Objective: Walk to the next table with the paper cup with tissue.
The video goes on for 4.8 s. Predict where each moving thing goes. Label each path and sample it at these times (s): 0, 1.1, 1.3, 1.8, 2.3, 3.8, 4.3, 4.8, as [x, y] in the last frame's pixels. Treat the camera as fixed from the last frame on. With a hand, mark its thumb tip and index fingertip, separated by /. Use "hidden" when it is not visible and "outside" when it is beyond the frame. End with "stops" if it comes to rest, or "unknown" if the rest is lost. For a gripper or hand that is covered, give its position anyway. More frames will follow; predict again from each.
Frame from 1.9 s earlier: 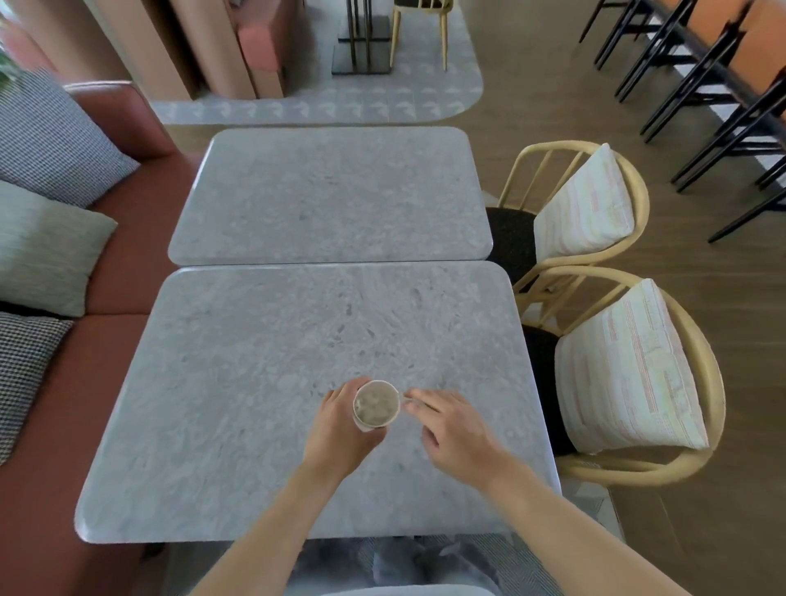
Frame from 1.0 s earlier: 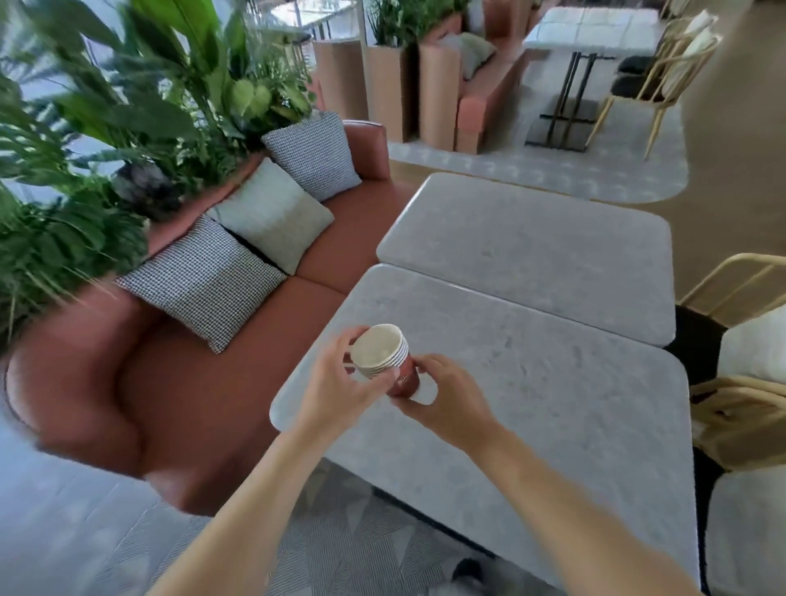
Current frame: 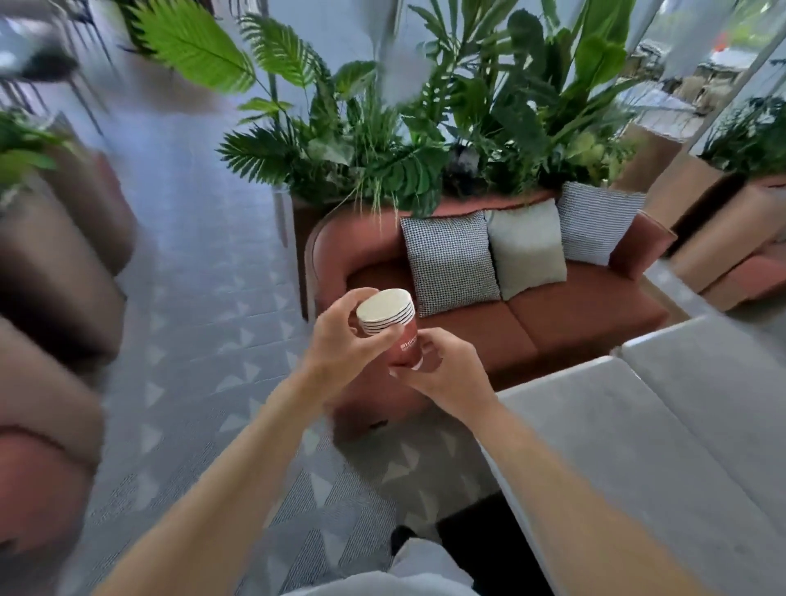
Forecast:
stack of red paper cups: [391, 323] [153, 409] [109, 429] outside hidden hidden hidden hidden
left hand: [401, 330]/[383, 296] [168, 394]/[111, 395] [123, 414]/[61, 413] outside unknown
right hand: [394, 372]/[408, 343] [210, 434]/[188, 410] [172, 453]/[150, 426] outside unknown

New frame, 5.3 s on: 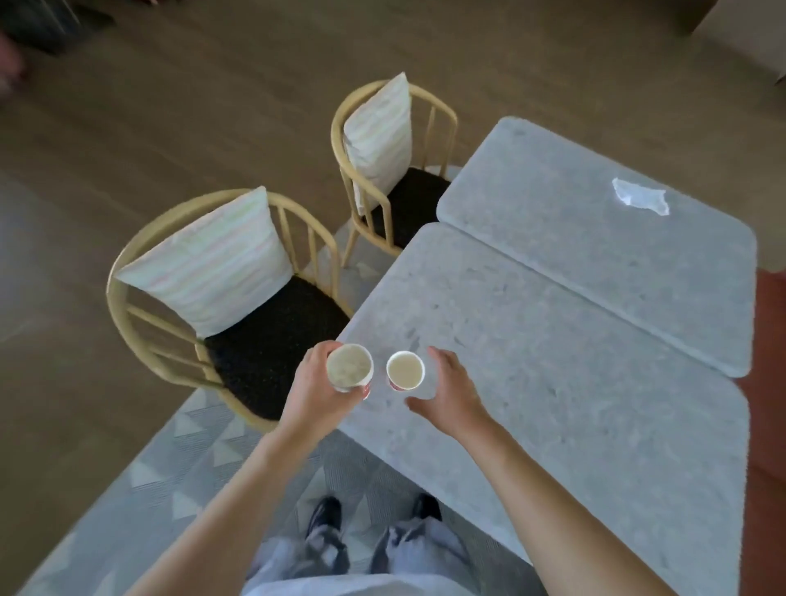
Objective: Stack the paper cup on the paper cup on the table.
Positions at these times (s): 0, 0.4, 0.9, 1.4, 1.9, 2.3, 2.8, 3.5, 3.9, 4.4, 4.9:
stack of red paper cups: [350, 369] [352, 401] [383, 398] [483, 449] [506, 473] [527, 466] [624, 495] [593, 492] [576, 487] [560, 487] [532, 443]
single red paper cup: [405, 371] [400, 372] [437, 382] [554, 498] [572, 520] [583, 521] [583, 521] [579, 509] [573, 502] [573, 506] [549, 458]
left hand: [372, 391]/[347, 349] [358, 421]/[346, 385] [386, 423]/[382, 384] [479, 477]/[486, 434] [500, 505]/[509, 461] [520, 492]/[527, 450] [618, 515]/[623, 466] [588, 512]/[592, 469] [570, 513]/[580, 468] [565, 519]/[568, 472] [539, 477]/[538, 429]
right hand: [405, 403]/[428, 352] [386, 396]/[404, 344] [437, 400]/[440, 360] [570, 530]/[559, 467] [588, 556]/[575, 490] [590, 566]/[611, 491] [589, 569]/[612, 519] [575, 535]/[590, 498] [576, 519]/[578, 486] [569, 514]/[565, 480] [536, 468]/[533, 436]

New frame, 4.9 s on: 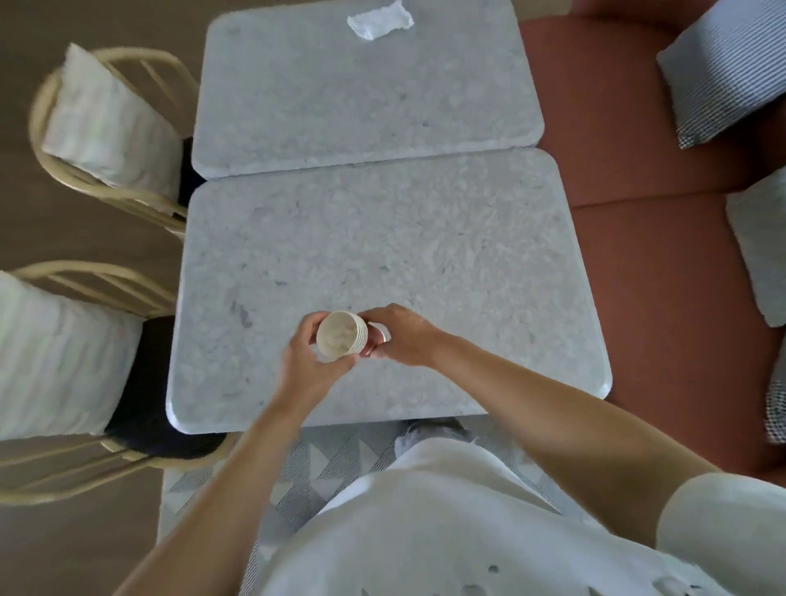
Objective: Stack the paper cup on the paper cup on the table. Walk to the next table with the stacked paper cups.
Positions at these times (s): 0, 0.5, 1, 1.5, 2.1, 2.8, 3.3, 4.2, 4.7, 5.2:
stack of red paper cups: [344, 335] [48, 375] outside outside outside outside outside outside outside outside
left hand: [359, 359]/[336, 322] [58, 407]/outside outside outside outside outside outside outside outside outside
right hand: [362, 351]/[352, 326] [109, 401]/[101, 358] outside outside outside outside outside outside outside outside

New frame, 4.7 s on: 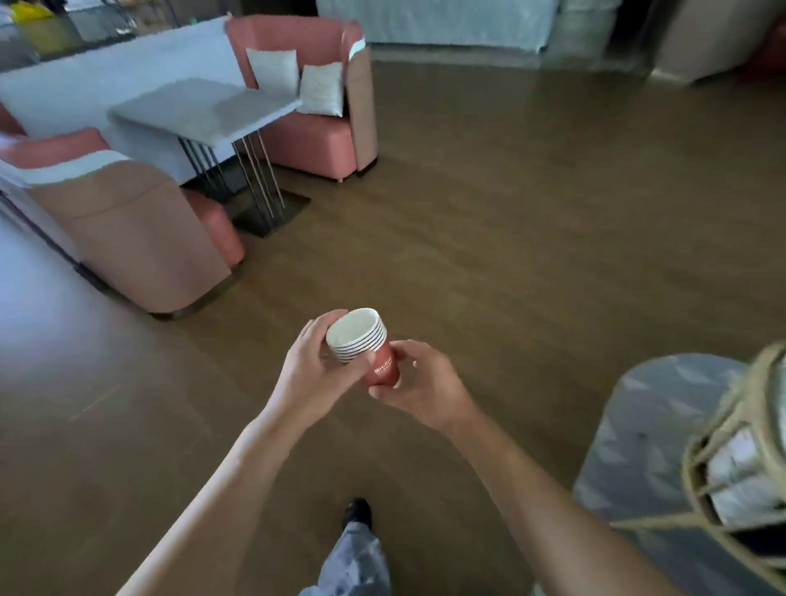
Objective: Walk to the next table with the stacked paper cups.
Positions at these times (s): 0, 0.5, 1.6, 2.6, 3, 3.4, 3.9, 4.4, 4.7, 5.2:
stack of red paper cups: [364, 344] [414, 245] [624, 182] [771, 141] [761, 132] outside outside outside outside outside
left hand: [372, 355]/[354, 314] [411, 240]/[414, 220] [630, 177]/[629, 161] [775, 126]/outside [765, 118]/[776, 118] outside outside outside outside outside
right hand: [371, 394]/[374, 355] [412, 286]/[426, 255] [617, 215]/[631, 194] [748, 166]/[777, 159] [740, 155]/[766, 150] [783, 148]/outside outside outside outside outside

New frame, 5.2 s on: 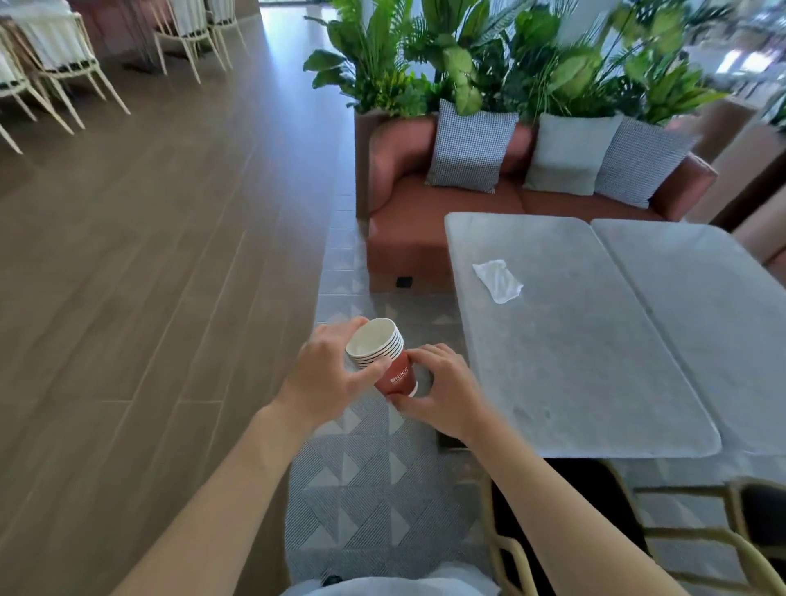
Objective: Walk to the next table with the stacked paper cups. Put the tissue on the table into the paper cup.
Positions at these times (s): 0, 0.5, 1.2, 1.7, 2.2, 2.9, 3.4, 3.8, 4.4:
stack of red paper cups: [382, 354] [319, 310] [392, 196] [470, 194] [552, 216] [517, 217] [499, 239] [493, 243] [502, 268]
white tissue: [497, 280] [497, 280] [497, 280] [497, 280] [497, 280] [494, 273] [499, 282] [499, 279] [513, 282]
left hand: [387, 357]/[370, 325] [316, 305]/[308, 287] [401, 191]/[385, 173] [478, 192]/[474, 177] [561, 208]/[565, 202] [514, 220]/[525, 214] [490, 244]/[507, 238] [485, 248]/[503, 242] [493, 270]/[513, 268]
right hand: [387, 395]/[397, 360] [331, 347]/[338, 317] [394, 226]/[397, 212] [473, 225]/[476, 208] [535, 245]/[550, 236] [495, 271]/[510, 273] [495, 279]/[507, 283] [493, 276]/[500, 276] [514, 285]/[511, 281]

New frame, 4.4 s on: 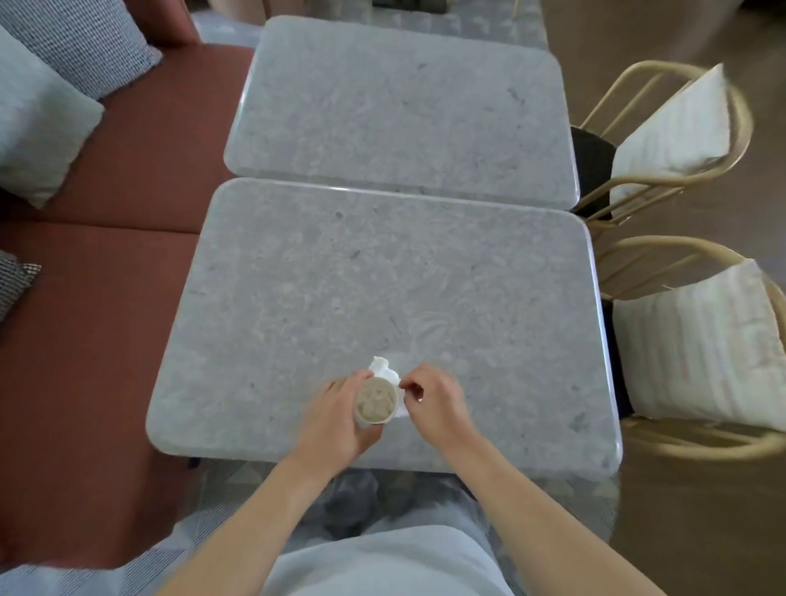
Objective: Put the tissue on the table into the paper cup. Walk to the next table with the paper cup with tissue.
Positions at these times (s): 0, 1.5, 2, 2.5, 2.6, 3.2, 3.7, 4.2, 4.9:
stack of red paper cups: [376, 401] [395, 394] [399, 398] [406, 392] [407, 392] [408, 392] [414, 387] [414, 356] [412, 328]
white tissue: [389, 377] [398, 372] [399, 393] [407, 389] [407, 389] [408, 389] [412, 385] [412, 357] hidden
left hand: [381, 422]/[373, 377] [396, 413]/[400, 380] [401, 422]/[409, 405] [396, 432]/[400, 399] [398, 429]/[401, 402] [409, 416]/[408, 389] [420, 419]/[410, 373] [426, 385]/[403, 350] [458, 346]/[383, 276]
right hand: [416, 390]/[402, 390] [412, 415]/[390, 397] [413, 404]/[403, 386] [412, 407]/[409, 405] [416, 409]/[413, 409] [414, 422]/[410, 393] [442, 410]/[426, 385] [474, 378]/[450, 351] [436, 383]/[420, 313]

